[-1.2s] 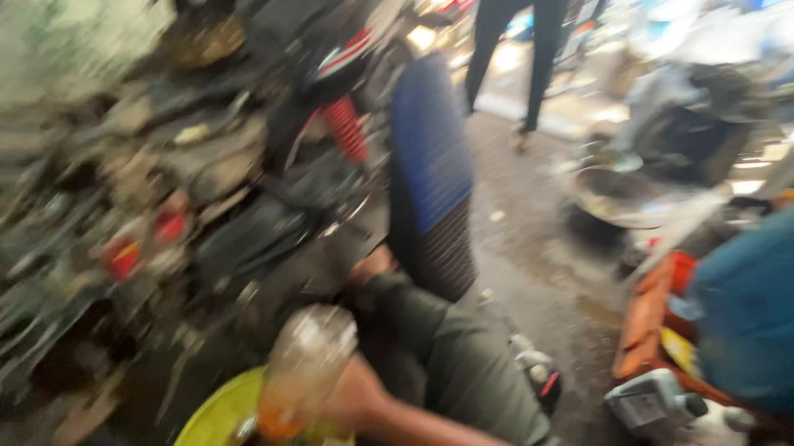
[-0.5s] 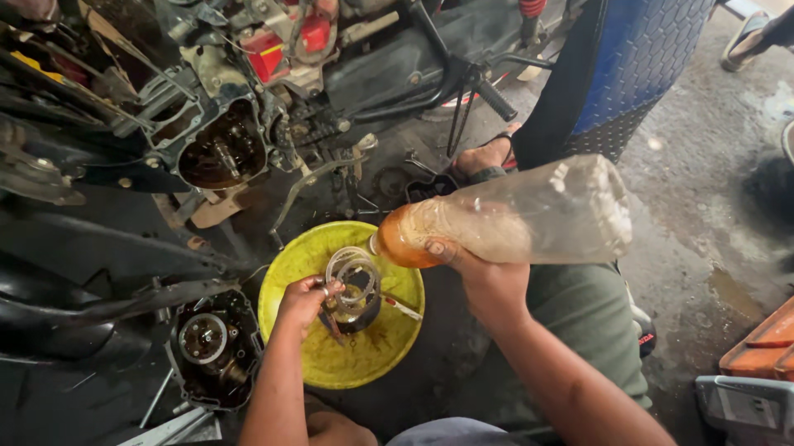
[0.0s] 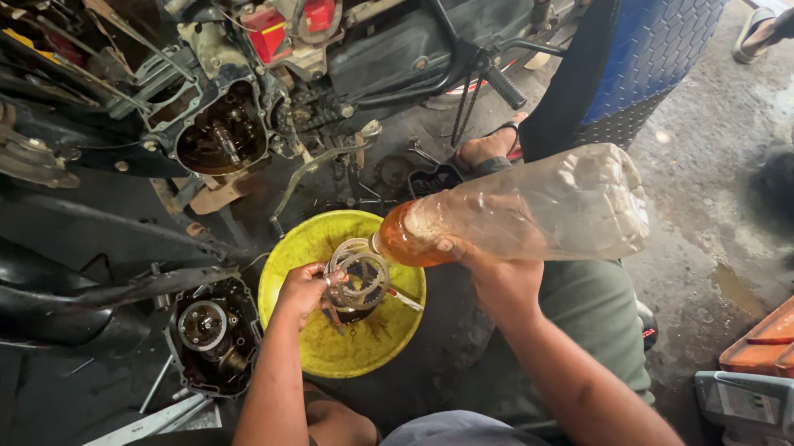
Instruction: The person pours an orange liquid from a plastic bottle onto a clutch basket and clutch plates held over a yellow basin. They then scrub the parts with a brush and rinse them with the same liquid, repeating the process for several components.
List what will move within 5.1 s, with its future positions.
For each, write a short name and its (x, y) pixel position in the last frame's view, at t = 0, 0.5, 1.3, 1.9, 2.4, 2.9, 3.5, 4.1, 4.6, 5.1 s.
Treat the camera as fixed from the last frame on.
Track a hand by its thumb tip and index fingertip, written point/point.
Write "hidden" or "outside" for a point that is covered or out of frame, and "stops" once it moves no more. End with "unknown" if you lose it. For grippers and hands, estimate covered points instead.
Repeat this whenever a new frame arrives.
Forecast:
clear plastic bottle of orange liquid: (515, 213) (543, 208) (543, 208) (531, 222) (549, 208) (531, 211) (526, 210) (528, 205) (553, 192) (569, 194)
bunch of metal clutch plate rings: (356, 275) (353, 267) (349, 260) (344, 256) (342, 254) (342, 255) stops
left hand: (341, 274)/(342, 272) (340, 272)/(341, 269) (334, 263)/(335, 260) (333, 260)/(332, 259) (331, 259)/(330, 258) (332, 259)/(331, 259) (330, 259)/(330, 259) (331, 260)/(331, 260) stops
right hand: (447, 244)/(474, 202) (466, 236)/(500, 194) (466, 243)/(501, 200) (452, 260)/(484, 216) (465, 238)/(498, 201) (456, 251)/(481, 210) (449, 255)/(472, 213) (452, 250)/(477, 208) (472, 228)/(504, 194) (482, 221)/(527, 180)

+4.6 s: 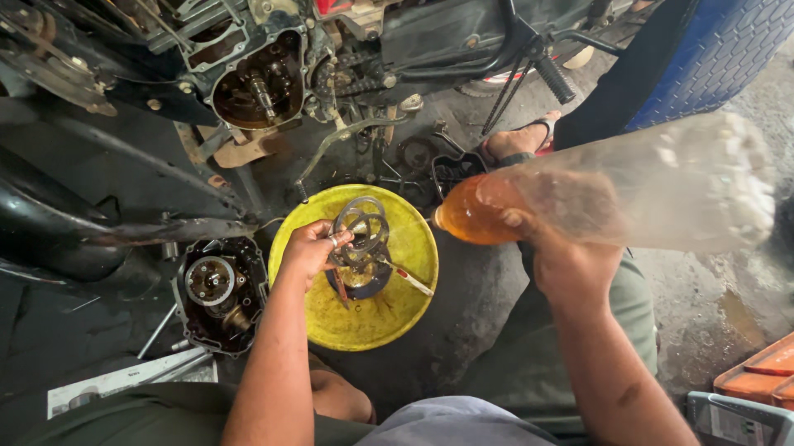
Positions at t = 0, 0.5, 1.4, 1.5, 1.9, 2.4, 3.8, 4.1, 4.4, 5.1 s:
clear plastic bottle of orange liquid: (605, 192) (624, 195) (623, 193) (637, 176) (691, 148) (618, 207) (589, 216) (590, 216) (594, 217) (605, 203)
right hand: (512, 218)/(550, 188) (526, 212)/(580, 176) (530, 206)/(587, 175) (578, 194)/(628, 167) (736, 159)/(711, 133) (524, 216)/(574, 185) (496, 251)/(536, 206) (492, 250)/(531, 207) (490, 247)/(529, 204) (511, 229)/(552, 188)

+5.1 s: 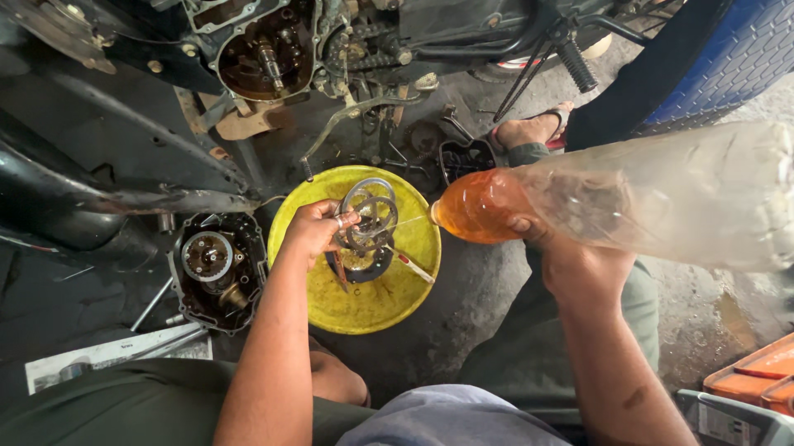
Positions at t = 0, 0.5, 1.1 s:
clear plastic bottle of orange liquid: (627, 198) (605, 196) (608, 190)
right hand: (525, 220)/(571, 180) (506, 229)/(549, 187) (510, 219)/(552, 186)

